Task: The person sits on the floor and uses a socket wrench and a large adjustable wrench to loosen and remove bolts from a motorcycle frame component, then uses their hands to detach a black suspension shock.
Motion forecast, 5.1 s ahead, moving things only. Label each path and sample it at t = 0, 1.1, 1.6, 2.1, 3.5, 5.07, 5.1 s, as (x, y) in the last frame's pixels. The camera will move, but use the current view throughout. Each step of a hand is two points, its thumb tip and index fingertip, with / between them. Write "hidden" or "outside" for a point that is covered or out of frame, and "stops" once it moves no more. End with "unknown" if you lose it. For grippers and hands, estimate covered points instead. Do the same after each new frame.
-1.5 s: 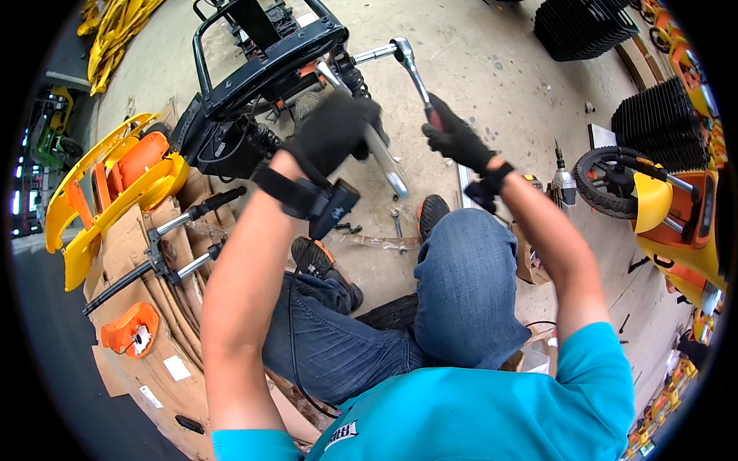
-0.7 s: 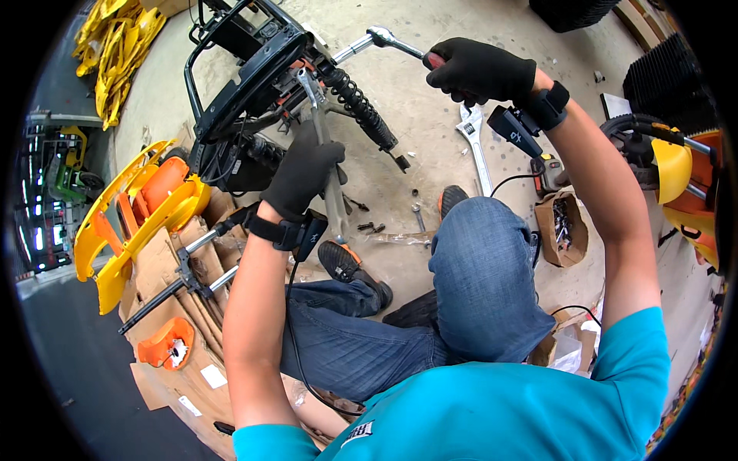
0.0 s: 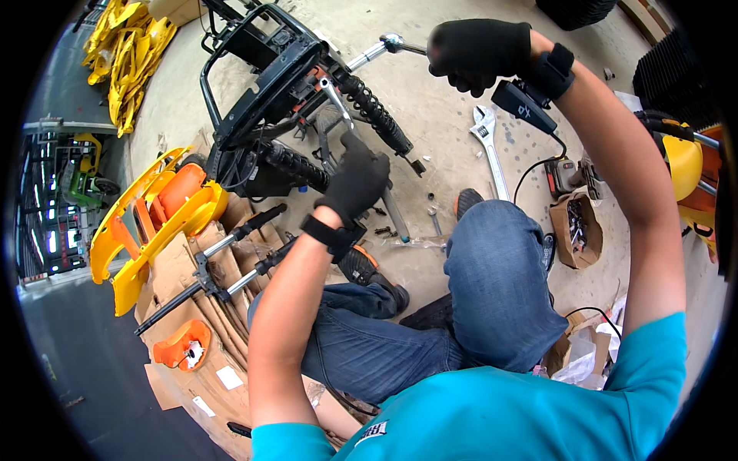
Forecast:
chrome ratchet socket wrench with red handle: (415, 50) (410, 43) (422, 83) (424, 81) (429, 75) stops
large dark grey adjustable wrench: (362, 156) (372, 152) (371, 153) (370, 146) (348, 166) (361, 169) (360, 171)
left hand: (383, 166)/(375, 165) (387, 164)/(379, 164) (385, 161)/(378, 159) (391, 149)/(379, 140) (366, 166)/(366, 150) (376, 174)/(372, 157) (376, 174)/(372, 158)
right hand: (451, 76)/(461, 77) (429, 60)/(450, 69) (439, 120)/(437, 94) (437, 125)/(439, 109) (446, 109)/(439, 95) (442, 109)/(449, 108) (438, 109)/(441, 106)

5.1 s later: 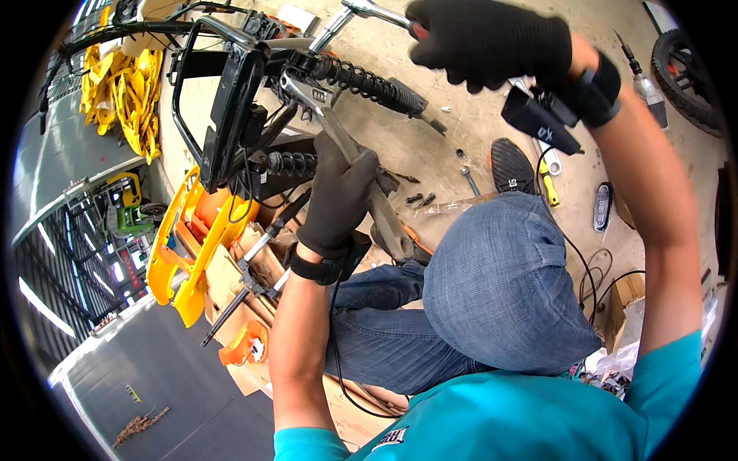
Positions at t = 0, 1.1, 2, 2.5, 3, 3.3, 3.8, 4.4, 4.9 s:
chrome ratchet socket wrench with red handle: (392, 17) (408, 31) (411, 33) (418, 34) (393, 7) (409, 30) (392, 5) (419, 31) (415, 34)
large dark grey adjustable wrench: (351, 161) (345, 159) (355, 148) (367, 137) (377, 134) (372, 138) (382, 130) (368, 143) (363, 135)
left hand: (372, 161)/(363, 142) (364, 141)/(369, 135) (379, 151)/(378, 155) (391, 135)/(390, 148) (406, 135)/(378, 128) (393, 141)/(383, 139) (413, 132)/(373, 121) (395, 152)/(387, 141) (380, 134)/(384, 137)
right hand: (425, 62)/(431, 55) (434, 77)/(423, 42) (440, 77)/(431, 59) (448, 80)/(437, 57) (428, 39)/(447, 47) (444, 74)/(431, 48) (422, 28)/(445, 29) (453, 77)/(436, 53) (447, 84)/(450, 69)

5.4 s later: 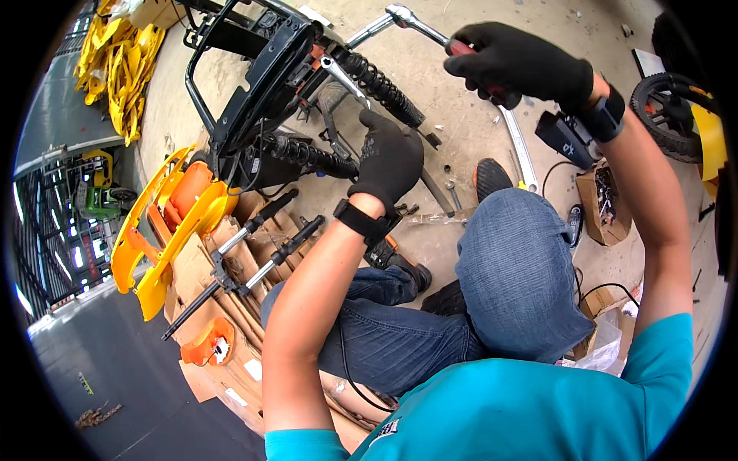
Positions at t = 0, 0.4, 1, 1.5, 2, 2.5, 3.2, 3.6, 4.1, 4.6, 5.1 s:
chrome ratchet socket wrench with red handle: (435, 36) (426, 49) (435, 39) (449, 47) (430, 52) (428, 29) (444, 48) (429, 55) (437, 41) (421, 51) (427, 35)
large dark grey adjustable wrench: (386, 136) (374, 127) (392, 127) (398, 126) (382, 120) (388, 127) (378, 133) (365, 126) (371, 134) (348, 134) (371, 129)
left hand: (410, 139)/(383, 121) (399, 135)/(397, 131) (413, 132)/(382, 109) (418, 126)/(378, 113) (400, 118)/(405, 122) (412, 131)/(376, 113) (394, 137)/(386, 138) (387, 126)/(384, 119) (396, 138)/(372, 131) (358, 128)/(356, 126) (397, 133)/(358, 117)
right hand: (451, 67)/(466, 73) (439, 92)/(444, 75) (450, 71)/(464, 67) (461, 78)/(458, 72) (440, 89)/(438, 76) (444, 63)/(448, 63) (454, 76)/(457, 75) (442, 91)/(444, 79) (449, 64)/(458, 77) (434, 89)/(440, 83) (450, 57)/(439, 61)

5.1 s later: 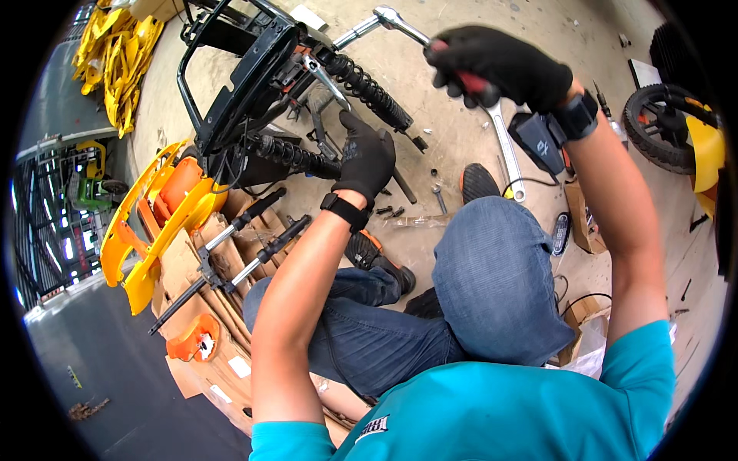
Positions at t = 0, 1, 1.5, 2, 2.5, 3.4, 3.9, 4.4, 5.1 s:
chrome ratchet socket wrench with red handle: (420, 38) (509, 131) (507, 159) stops
large dark grey adjustable wrench: (360, 129) (411, 206) (427, 223) stops
left hand: (385, 134)/(348, 116) (421, 206)/(412, 203) (432, 209)/(430, 208) (327, 49)/(321, 44) (325, 52)/(323, 51) (322, 44)/(323, 45) (328, 39)/(327, 39) (345, 46)/(348, 46) (316, 51)/(323, 48)
right hand: (441, 61)/(430, 64) (512, 160)/(514, 155) (530, 177)/(535, 179) (339, 11)/(370, 37) (328, 26)/(365, 43) (326, 27)/(356, 43) (338, 21)/(362, 38) (327, 31)/(357, 45) (332, 33)/(357, 47)

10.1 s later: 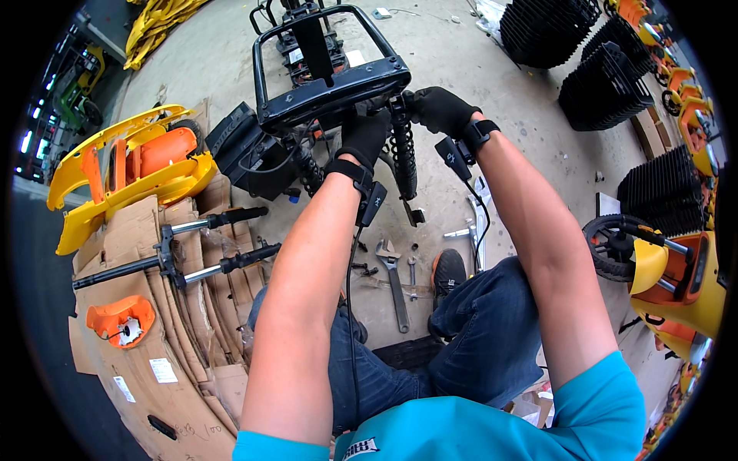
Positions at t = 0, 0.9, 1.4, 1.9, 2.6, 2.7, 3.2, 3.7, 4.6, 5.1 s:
left hand: (385, 108)/(387, 105) (383, 115)/(385, 116) (382, 122)/(382, 115) (401, 132)/(393, 110) (407, 139)/(390, 114) (408, 139)/(389, 114) (412, 146)/(400, 117) (406, 143)/(381, 110) (416, 146)/(392, 111) (420, 147)/(389, 110)
right hand: (405, 96)/(417, 118) (410, 95)/(423, 120) (407, 102)/(421, 119) (408, 94)/(420, 118) (421, 116)/(414, 115) (419, 115)/(414, 115) (412, 104)/(422, 112) (403, 105)/(416, 120) (409, 100)/(422, 122) (409, 106)/(425, 115)

